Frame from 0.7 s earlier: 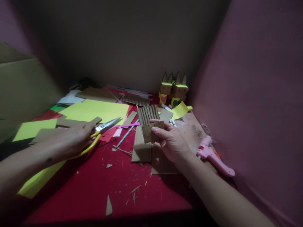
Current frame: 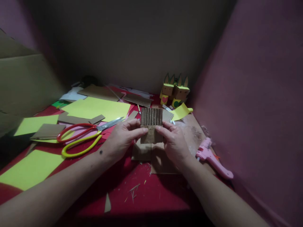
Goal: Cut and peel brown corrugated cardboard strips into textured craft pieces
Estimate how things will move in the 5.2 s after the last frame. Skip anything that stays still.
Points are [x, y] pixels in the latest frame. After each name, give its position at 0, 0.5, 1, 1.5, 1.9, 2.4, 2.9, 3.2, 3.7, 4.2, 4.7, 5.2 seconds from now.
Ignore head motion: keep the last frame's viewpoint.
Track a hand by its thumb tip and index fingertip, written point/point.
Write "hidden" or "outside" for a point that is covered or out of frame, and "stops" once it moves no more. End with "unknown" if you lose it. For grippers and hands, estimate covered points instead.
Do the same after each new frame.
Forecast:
partly peeled brown corrugated cardboard strip: [151, 125] [149, 130] [149, 135] [148, 133] [148, 138] [147, 136] [150, 138] [149, 138] [146, 137] [146, 136] [147, 129] [141, 125]
left hand: [151, 129]/[152, 127] [149, 131]/[153, 121] [148, 134]/[151, 125] [150, 135]/[152, 127] [149, 133]/[147, 132] [150, 131]/[150, 126] [145, 129]/[149, 128] [150, 132]/[148, 130] [147, 129]/[146, 133] [148, 130]/[147, 132] [148, 133]/[148, 120] [140, 120]/[143, 126]
right hand: [155, 127]/[152, 119] [152, 133]/[150, 124] [153, 134]/[154, 126] [151, 135]/[151, 129] [151, 131]/[156, 131] [152, 134]/[152, 128] [153, 134]/[156, 133] [156, 130]/[151, 127] [149, 132]/[151, 131] [149, 130]/[150, 131] [148, 137]/[152, 120] [148, 135]/[154, 128]

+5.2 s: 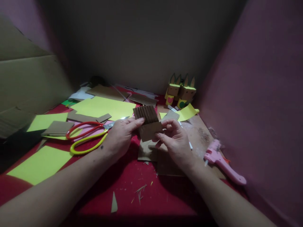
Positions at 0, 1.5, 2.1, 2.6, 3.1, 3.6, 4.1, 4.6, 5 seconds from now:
partly peeled brown corrugated cardboard strip: [148, 124] [154, 140] [156, 143] [157, 141] [153, 141] stops
left hand: [148, 118]/[151, 124] [153, 131]/[157, 123] [152, 136]/[155, 133] [156, 132]/[157, 128] [154, 132]/[157, 125] [155, 130]/[158, 135] [157, 133]/[164, 132] [157, 132]/[161, 134] [156, 129]/[159, 135]
right hand: [156, 134]/[162, 127] [157, 132]/[158, 127] [159, 136]/[162, 132] [165, 134]/[165, 134] [162, 135]/[163, 130] [161, 127]/[163, 123] [157, 127]/[150, 128] [155, 128]/[152, 130] [156, 129]/[149, 129]

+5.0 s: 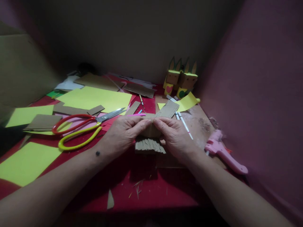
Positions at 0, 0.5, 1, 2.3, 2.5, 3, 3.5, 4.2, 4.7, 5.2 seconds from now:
partly peeled brown corrugated cardboard strip: [151, 134] [148, 133] [153, 132] [150, 116] [148, 118] [150, 126] [148, 126] [146, 130] stops
left hand: [153, 121]/[157, 126] [151, 120]/[158, 119] [152, 121]/[158, 121] [154, 125]/[154, 125] [151, 123]/[153, 119] [149, 125]/[156, 119] unknown
right hand: [153, 120]/[145, 120] [152, 124]/[150, 119] [154, 123]/[150, 119] [162, 127]/[150, 110] [163, 130]/[148, 113] [157, 125]/[156, 109] [154, 126]/[157, 115] [154, 126]/[156, 113] [154, 128]/[155, 111] [153, 134]/[152, 111]

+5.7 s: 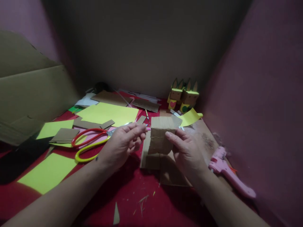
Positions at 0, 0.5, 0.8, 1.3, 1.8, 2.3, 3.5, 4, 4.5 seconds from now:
partly peeled brown corrugated cardboard strip: [161, 135] [160, 127] [158, 126] [156, 127] [156, 128] [158, 131] [158, 133] [156, 133] [156, 136]
left hand: [148, 126]/[148, 131] [152, 133]/[152, 137] [149, 134]/[151, 133] [148, 132]/[148, 132] [151, 133]/[149, 135] [151, 140]/[153, 136] [149, 143]/[157, 141] [146, 141]/[154, 141] [146, 136]/[151, 137]
right hand: [165, 134]/[163, 131] [161, 133]/[158, 131] [157, 131]/[153, 128] [153, 132]/[152, 127] [152, 133]/[154, 131] [153, 134]/[155, 135] [153, 137]/[153, 138] [154, 136]/[155, 138] [159, 138]/[158, 130]

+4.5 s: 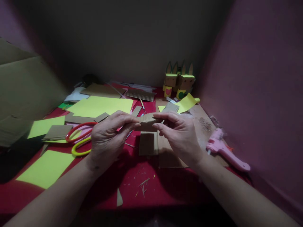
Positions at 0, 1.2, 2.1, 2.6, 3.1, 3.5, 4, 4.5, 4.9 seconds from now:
partly peeled brown corrugated cardboard strip: [149, 122] [146, 126] [148, 109] [144, 117] [147, 116] [143, 115] [143, 114] [144, 115] [146, 115]
left hand: [139, 124]/[144, 124] [137, 122]/[139, 125] [142, 126]/[138, 118] [144, 131]/[138, 132] [144, 133]/[134, 128] [144, 114]/[147, 115] [151, 117]/[143, 127] [150, 119]/[144, 128] [152, 130]/[149, 126]
right hand: [153, 124]/[152, 116] [156, 124]/[149, 123] [154, 125]/[157, 128] [152, 133]/[160, 130] [151, 123]/[145, 122] [147, 121]/[147, 124] [143, 122]/[146, 132] [143, 122]/[144, 136] [146, 124]/[147, 135]

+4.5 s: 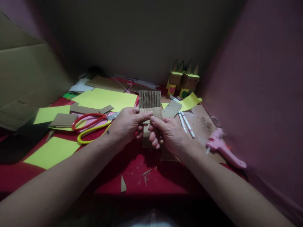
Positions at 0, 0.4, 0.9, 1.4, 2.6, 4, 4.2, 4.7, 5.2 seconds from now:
partly peeled brown corrugated cardboard strip: [150, 108] [152, 109] [154, 107] [153, 107] [153, 123] [154, 125] [154, 126] [149, 125] [158, 121]
left hand: [156, 113]/[149, 121] [157, 124]/[154, 120] [156, 125]/[152, 120] [155, 125]/[155, 116] [154, 120]/[156, 118] [155, 125]/[153, 125] [156, 124]/[155, 126] [153, 117]/[150, 120] [154, 116]/[151, 125]
right hand: [150, 115]/[149, 129] [152, 117]/[152, 128] [154, 117]/[155, 129] [156, 118]/[155, 119] [158, 123]/[159, 117] [155, 129]/[153, 116] [154, 124]/[150, 127] [149, 129]/[146, 128] [154, 128]/[152, 126]

